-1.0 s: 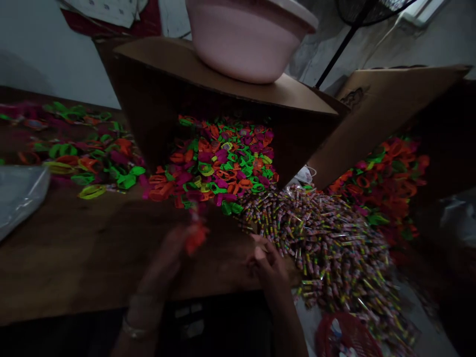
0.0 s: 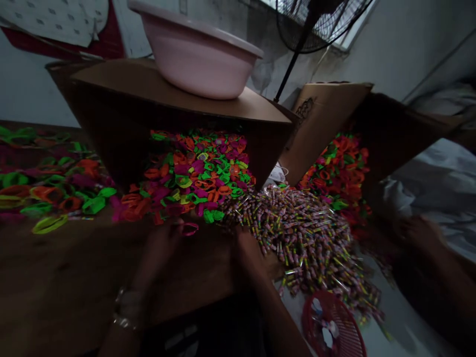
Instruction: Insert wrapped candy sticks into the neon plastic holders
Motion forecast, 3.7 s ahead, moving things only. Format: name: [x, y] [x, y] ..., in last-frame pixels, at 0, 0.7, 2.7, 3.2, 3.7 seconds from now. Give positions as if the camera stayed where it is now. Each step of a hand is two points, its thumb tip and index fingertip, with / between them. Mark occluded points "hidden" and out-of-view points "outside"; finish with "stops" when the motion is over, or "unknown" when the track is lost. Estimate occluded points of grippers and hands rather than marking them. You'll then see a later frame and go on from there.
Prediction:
magenta plastic holder: [189, 229] [204, 260] [185, 258] hidden hidden
wrapped candy stick: hidden [218, 254] [203, 255] hidden hidden
left hand: [187, 226]/[185, 225] [206, 257]/[214, 249] [195, 265]/[192, 259] unknown
right hand: [237, 242]/[229, 236] [220, 254]/[219, 249] [223, 262]/[221, 250] [255, 230]/[253, 227] [252, 225]/[250, 222]

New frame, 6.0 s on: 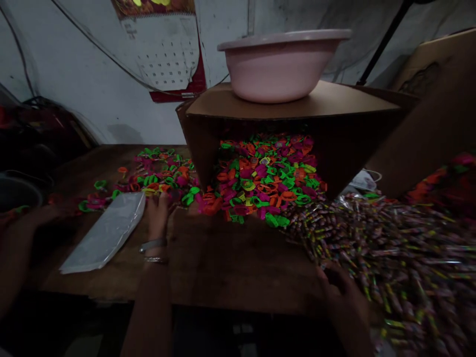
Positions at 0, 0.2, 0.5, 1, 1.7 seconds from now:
orange plastic holder: hidden hidden [206, 203] [263, 275] [267, 289]
wrapped candy stick: hidden [326, 273] [331, 274] [280, 271] [291, 290]
right hand: [318, 267]/[322, 267] [322, 273]/[325, 273] [326, 276]/[328, 275] [284, 275]/[276, 267] [293, 289]/[285, 286]

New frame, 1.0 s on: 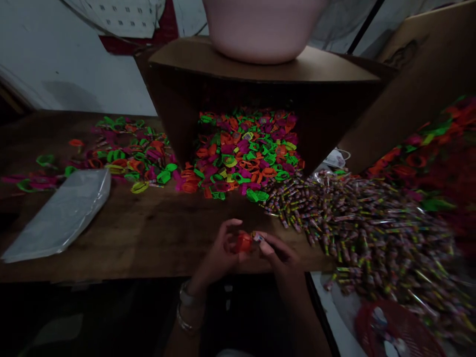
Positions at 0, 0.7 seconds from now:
orange plastic holder: [242, 243] [245, 255]
wrapped candy stick: [257, 238] [266, 253]
left hand: [251, 256]/[244, 226] [261, 268]/[255, 255]
right hand: [261, 241]/[254, 235] [268, 252]/[262, 250]

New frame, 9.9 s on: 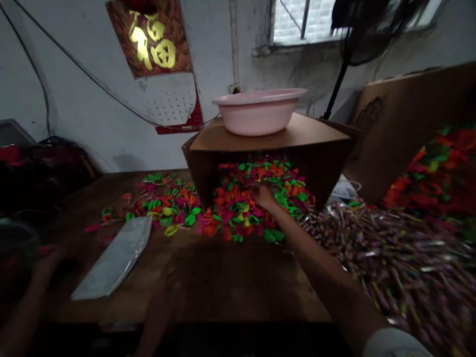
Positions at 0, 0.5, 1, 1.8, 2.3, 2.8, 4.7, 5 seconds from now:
left hand: [181, 275]/[181, 266] [237, 240]/[237, 231] [244, 213]/[241, 201] [248, 245]/[248, 238] [216, 225]/[212, 219] [207, 220]/[207, 219] unknown
right hand: [248, 192]/[246, 188] [333, 265]/[325, 259] [318, 261]/[310, 255] [297, 266]/[293, 257] [300, 272]/[298, 262] [294, 271]/[291, 264] [302, 277]/[299, 267] [302, 277]/[299, 268]

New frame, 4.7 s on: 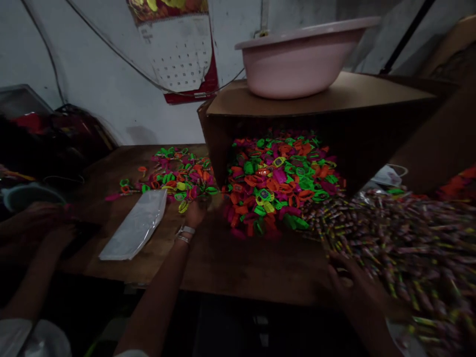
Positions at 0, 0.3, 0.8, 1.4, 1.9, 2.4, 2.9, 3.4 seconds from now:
orange plastic holder: hidden hidden [256, 227] [267, 262] [286, 289] [285, 287] [279, 271] [275, 271]
right hand: [329, 264]/[326, 253] [330, 264]/[327, 254] [314, 263]/[315, 249] [287, 270]/[286, 256] [297, 262]/[300, 259] [295, 263]/[299, 262] [298, 260]/[302, 269] [297, 260]/[298, 268]

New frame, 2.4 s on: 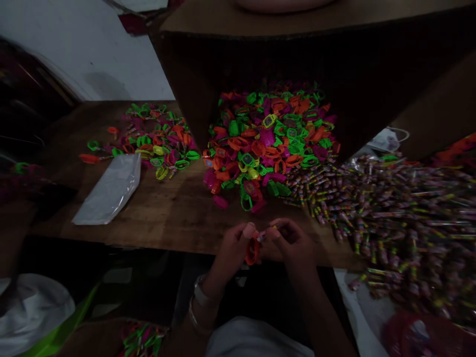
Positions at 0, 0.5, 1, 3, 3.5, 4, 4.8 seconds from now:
orange plastic holder: [253, 251] [250, 236] [246, 236] hidden hidden hidden hidden
orange plastic holder: hidden hidden hidden hidden hidden [247, 207] [254, 223]
left hand: [255, 221]/[258, 242] [267, 243]/[256, 232] [257, 242]/[252, 231] [234, 205]/[232, 203] [270, 193]/[264, 203] [249, 206]/[244, 206] [266, 223]/[264, 219]

